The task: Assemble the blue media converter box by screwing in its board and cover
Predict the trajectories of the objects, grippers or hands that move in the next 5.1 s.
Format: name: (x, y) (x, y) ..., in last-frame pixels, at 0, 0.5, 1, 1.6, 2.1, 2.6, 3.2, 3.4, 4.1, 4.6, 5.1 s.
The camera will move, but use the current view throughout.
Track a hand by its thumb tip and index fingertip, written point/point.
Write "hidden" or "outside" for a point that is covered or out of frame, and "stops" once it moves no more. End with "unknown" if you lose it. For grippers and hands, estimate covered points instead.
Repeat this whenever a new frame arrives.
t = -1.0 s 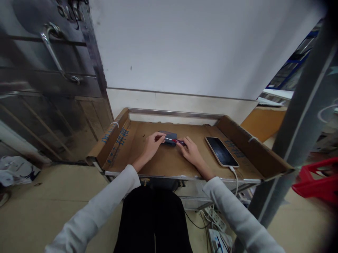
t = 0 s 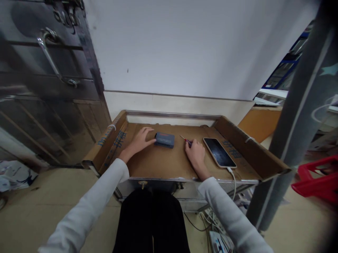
blue metal converter cover: (165, 139) (167, 136) (169, 136) (170, 135) (167, 134) (166, 131) (162, 129) stops
converter base with green circuit board: hidden hidden hidden hidden (188, 135) (180, 137) (173, 139) (171, 142) stops
red and blue screwdriver: (189, 142) (184, 137) (194, 147) (194, 147) (194, 147) (194, 147) (194, 147) (190, 140) (193, 123) (177, 125) (172, 129)
left hand: (154, 139)/(154, 131) (169, 146)/(165, 131) (171, 144)/(169, 127) (171, 143)/(171, 126) (167, 142)/(166, 126) (164, 132)/(166, 126) (169, 148)/(170, 133) (165, 150)/(166, 135) (165, 150)/(164, 137) stops
right hand: (188, 143)/(190, 144) (179, 138)/(180, 133) (172, 131)/(171, 132) (178, 128)/(179, 135) (202, 128)/(197, 132) (194, 129)/(187, 133) (186, 129)/(181, 133) (189, 137)/(190, 137) (194, 123)/(195, 125) (184, 118)/(181, 122) (178, 121)/(175, 128)

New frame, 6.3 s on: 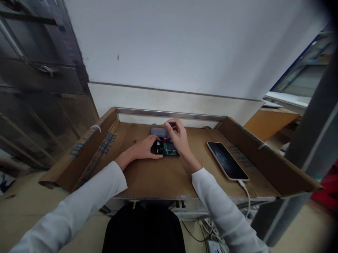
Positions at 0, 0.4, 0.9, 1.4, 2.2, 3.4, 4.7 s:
right hand: (167, 124)/(166, 125) (171, 119)/(171, 122) (172, 118)/(166, 124) (168, 121)/(166, 124) (172, 117)/(166, 125) (171, 119)/(169, 124) (170, 119)/(167, 123)

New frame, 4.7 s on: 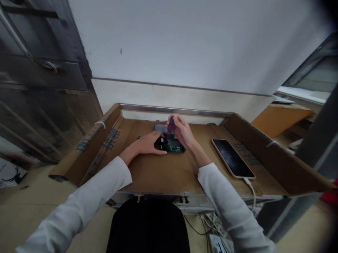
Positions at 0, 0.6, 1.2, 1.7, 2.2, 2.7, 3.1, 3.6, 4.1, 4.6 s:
red and blue screwdriver: (171, 129) (171, 128) (172, 128) (172, 128) (172, 129) (172, 128) (171, 128) (173, 127) (178, 126) (182, 126)
left hand: (167, 154)/(164, 140) (166, 154)/(164, 140) (167, 154)/(164, 139) (166, 153)/(165, 140) (167, 154)/(165, 140) (167, 153)/(164, 140) (167, 153)/(164, 140) (167, 153)/(164, 139) (166, 144)/(165, 140) (146, 132)/(144, 136)
right hand: (175, 115)/(172, 120) (175, 116)/(172, 119) (177, 114)/(174, 119) (175, 115)/(176, 118) (175, 114)/(177, 118) (177, 113)/(176, 118) (176, 115)/(170, 118) (178, 112)/(175, 118) (188, 111)/(184, 117) (195, 112)/(190, 118)

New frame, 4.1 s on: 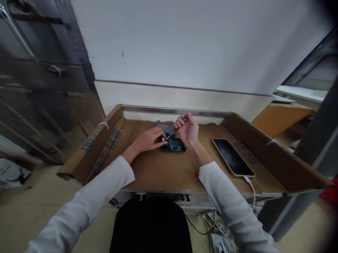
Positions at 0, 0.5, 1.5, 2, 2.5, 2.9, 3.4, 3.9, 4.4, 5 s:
red and blue screwdriver: (178, 126) (182, 126) (188, 128) (184, 131) (182, 131) stops
left hand: (167, 143)/(166, 140) (147, 132)/(145, 136) (168, 153)/(169, 139) (165, 150)/(167, 137) stops
right hand: (189, 111)/(184, 117) (195, 112)/(190, 118) (190, 112)/(191, 123) (186, 114)/(188, 125) (188, 115)/(185, 126) (188, 115)/(186, 124) (179, 116)/(181, 123) (181, 115)/(182, 120) stops

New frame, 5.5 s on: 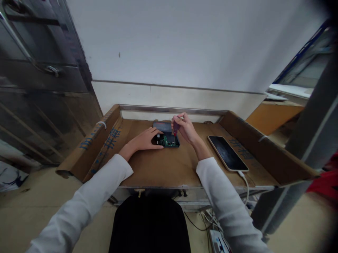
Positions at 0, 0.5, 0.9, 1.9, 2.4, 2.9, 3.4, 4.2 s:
right hand: (175, 116)/(180, 118) (176, 114)/(180, 117) (181, 112)/(176, 118) (177, 115)/(174, 121) (175, 115)/(180, 120) (177, 113)/(178, 118) (179, 113)/(175, 118) (176, 115)/(176, 119)

